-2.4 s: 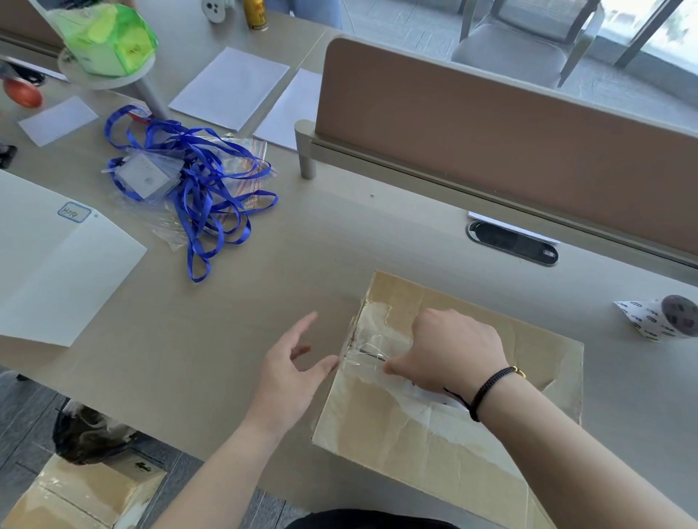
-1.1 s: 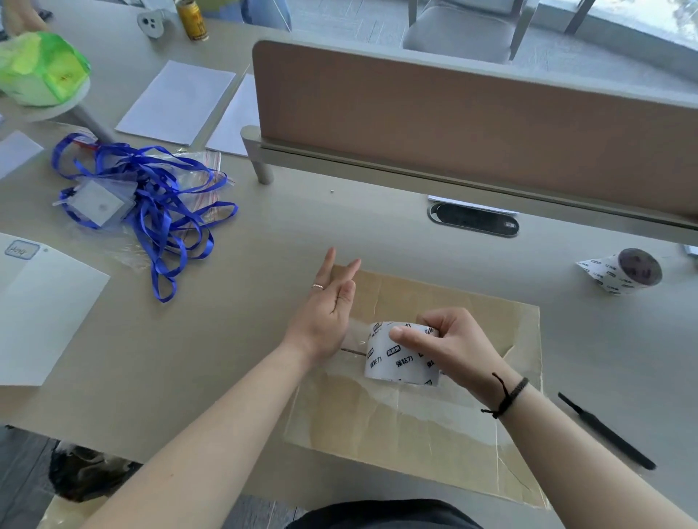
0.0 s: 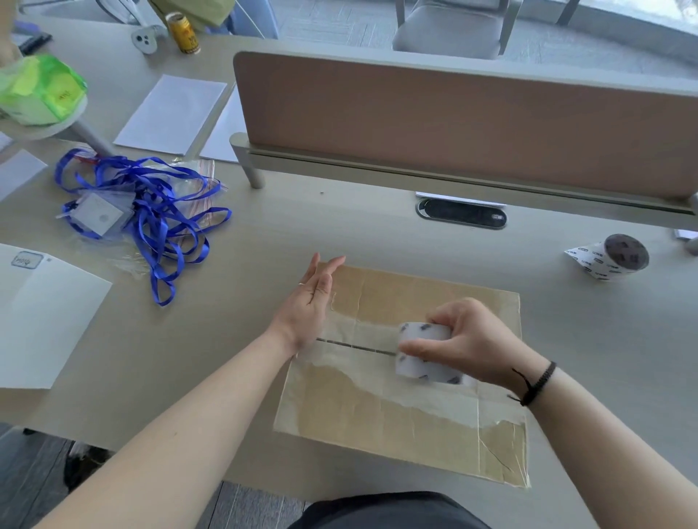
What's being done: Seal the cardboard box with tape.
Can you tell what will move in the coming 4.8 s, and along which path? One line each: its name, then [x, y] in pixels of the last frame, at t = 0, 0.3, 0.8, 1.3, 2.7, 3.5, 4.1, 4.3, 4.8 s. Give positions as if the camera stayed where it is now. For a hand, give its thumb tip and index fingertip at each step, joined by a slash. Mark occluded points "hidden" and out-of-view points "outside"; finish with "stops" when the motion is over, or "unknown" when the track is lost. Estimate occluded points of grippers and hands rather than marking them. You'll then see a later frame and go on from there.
tape roll with white printed core: [430, 353] [465, 360] [464, 355] [463, 353] [571, 383] [565, 388] [562, 387] [566, 389] [567, 391]
left hand: [328, 272]/[345, 257] [329, 272]/[346, 256] [328, 271]/[345, 257] [314, 280]/[313, 294] [316, 277]/[304, 289] [377, 329]/[348, 286] [415, 337]/[384, 288] [504, 362]/[480, 303] [542, 366]/[538, 316]
right hand: [402, 348]/[447, 356] [430, 347]/[485, 349] [470, 331]/[489, 345] [434, 346]/[489, 337] [535, 385]/[602, 374] [525, 387]/[591, 370] [523, 386]/[587, 367] [522, 386]/[588, 369] [547, 390]/[602, 392]

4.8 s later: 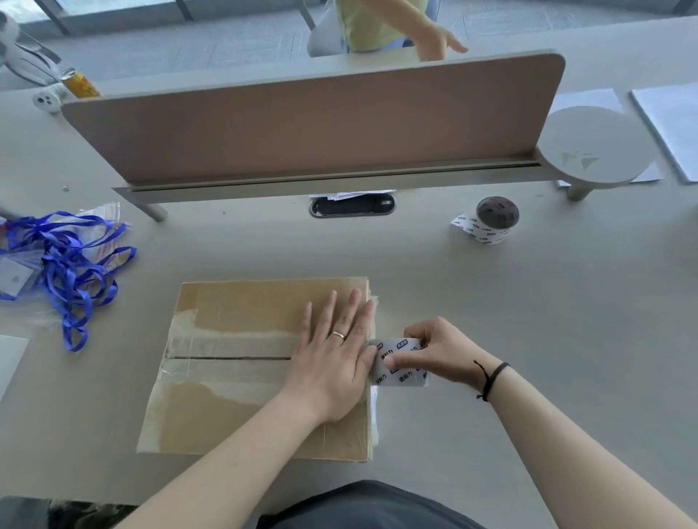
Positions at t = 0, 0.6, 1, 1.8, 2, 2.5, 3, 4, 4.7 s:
tape roll with white printed core: [399, 362] [414, 363] [415, 365] [431, 366] [429, 369] [428, 372] [427, 378] [432, 376] [424, 379]
left hand: [373, 343]/[367, 296] [365, 328]/[359, 289] [370, 327]/[355, 287] [377, 338]/[354, 299] [373, 337]/[355, 302] [374, 359]/[355, 294] [369, 349]/[364, 306] [459, 399]/[460, 377] [418, 388]/[401, 376]
right hand: [385, 364]/[427, 357] [388, 361]/[439, 357] [380, 368]/[430, 353] [411, 355]/[447, 359] [407, 356]/[442, 359] [406, 359]/[445, 362] [407, 359]/[447, 362] [424, 369]/[441, 373] [428, 365]/[435, 368]

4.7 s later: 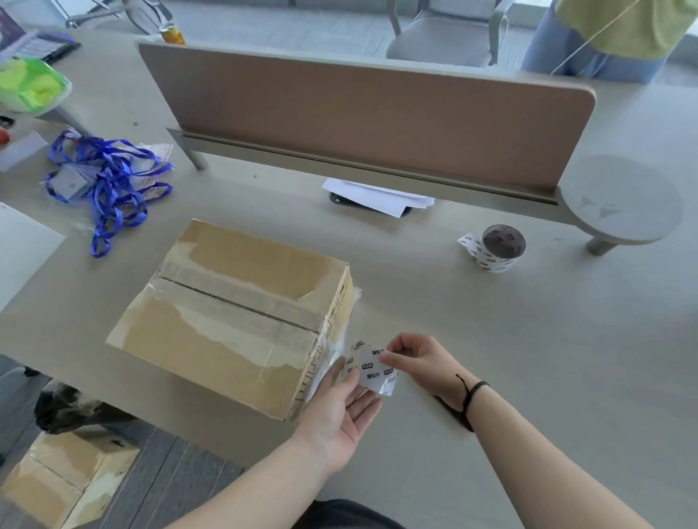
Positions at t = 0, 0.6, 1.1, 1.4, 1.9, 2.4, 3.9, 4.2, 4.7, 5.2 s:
tape roll with white printed core: [371, 368] [375, 366] [376, 366] [378, 368] [379, 367] [380, 367] [488, 335] [556, 310] [593, 279] [572, 282]
black utility knife: [449, 408] [432, 381] [417, 308] [408, 304] [369, 317] [361, 304] [416, 390] stops
left hand: [361, 373]/[352, 360] [362, 370]/[358, 354] [356, 358]/[361, 357] [356, 363]/[360, 360] [360, 367]/[359, 357] [361, 368]/[360, 356] [514, 302]/[519, 309] [591, 264]/[592, 279] [632, 230]/[625, 245] [615, 225]/[605, 249]
right hand: [377, 355]/[385, 362] [442, 392]/[449, 392] [435, 328]/[430, 319] [420, 312]/[417, 305] [368, 301]/[376, 311] [358, 289]/[368, 299] [518, 310]/[523, 292] [596, 267]/[588, 275] [631, 231]/[624, 240] [620, 222]/[601, 244]

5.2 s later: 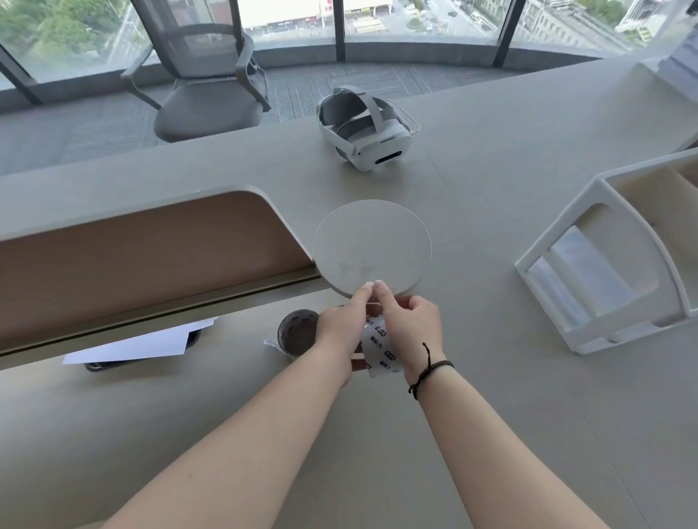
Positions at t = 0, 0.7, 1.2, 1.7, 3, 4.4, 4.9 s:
tape roll with white printed core: [381, 346] [378, 355] [376, 340] [371, 331] stops
left hand: [375, 286]/[383, 309] [370, 277]/[396, 316] [349, 292]/[353, 328] [265, 418]/[288, 440] outside outside outside
right hand: [378, 280]/[376, 307] [379, 282]/[378, 321] [389, 287]/[396, 314] [307, 409]/[336, 399] outside outside outside

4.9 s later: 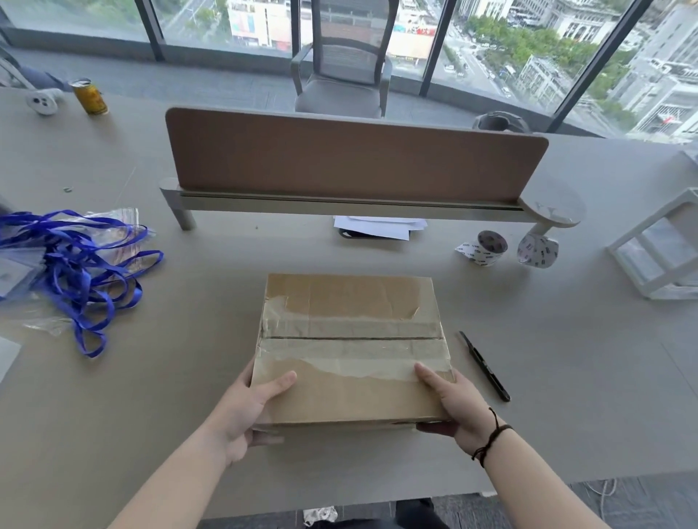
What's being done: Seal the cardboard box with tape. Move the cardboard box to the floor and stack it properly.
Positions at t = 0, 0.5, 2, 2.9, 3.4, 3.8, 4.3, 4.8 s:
taped cardboard box: [351, 349] [354, 347] outside hidden hidden hidden hidden hidden
left hand: [302, 379]/[288, 361] [305, 358]/[292, 348] outside unknown

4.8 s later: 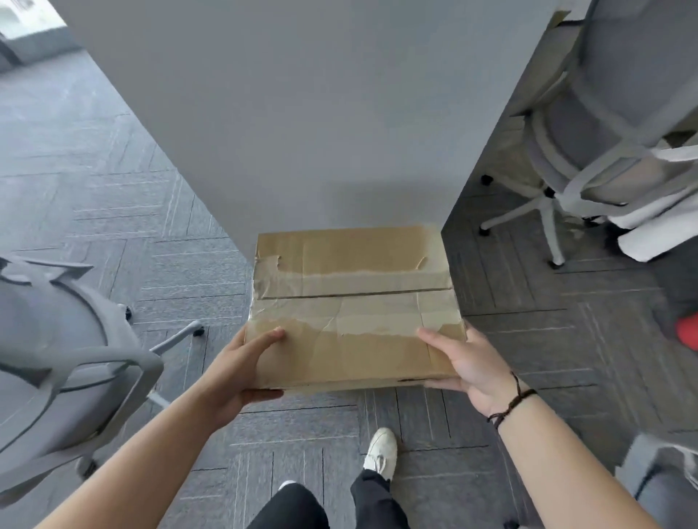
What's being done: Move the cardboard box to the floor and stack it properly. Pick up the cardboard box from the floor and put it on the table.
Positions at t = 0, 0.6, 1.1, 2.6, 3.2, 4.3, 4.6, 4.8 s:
taped cardboard box: [354, 305] [342, 312] [338, 326] [343, 323] [337, 340] stops
left hand: [283, 329]/[280, 323] [304, 332]/[302, 327] [306, 341]/[305, 338] [306, 333]/[306, 333] [313, 326]/[302, 320] outside outside unknown
right hand: [415, 329]/[427, 321] [376, 328]/[383, 322] [365, 340]/[372, 335] [370, 331]/[378, 332] [345, 340]/[354, 320] [91, 420]/[79, 368] outside outside

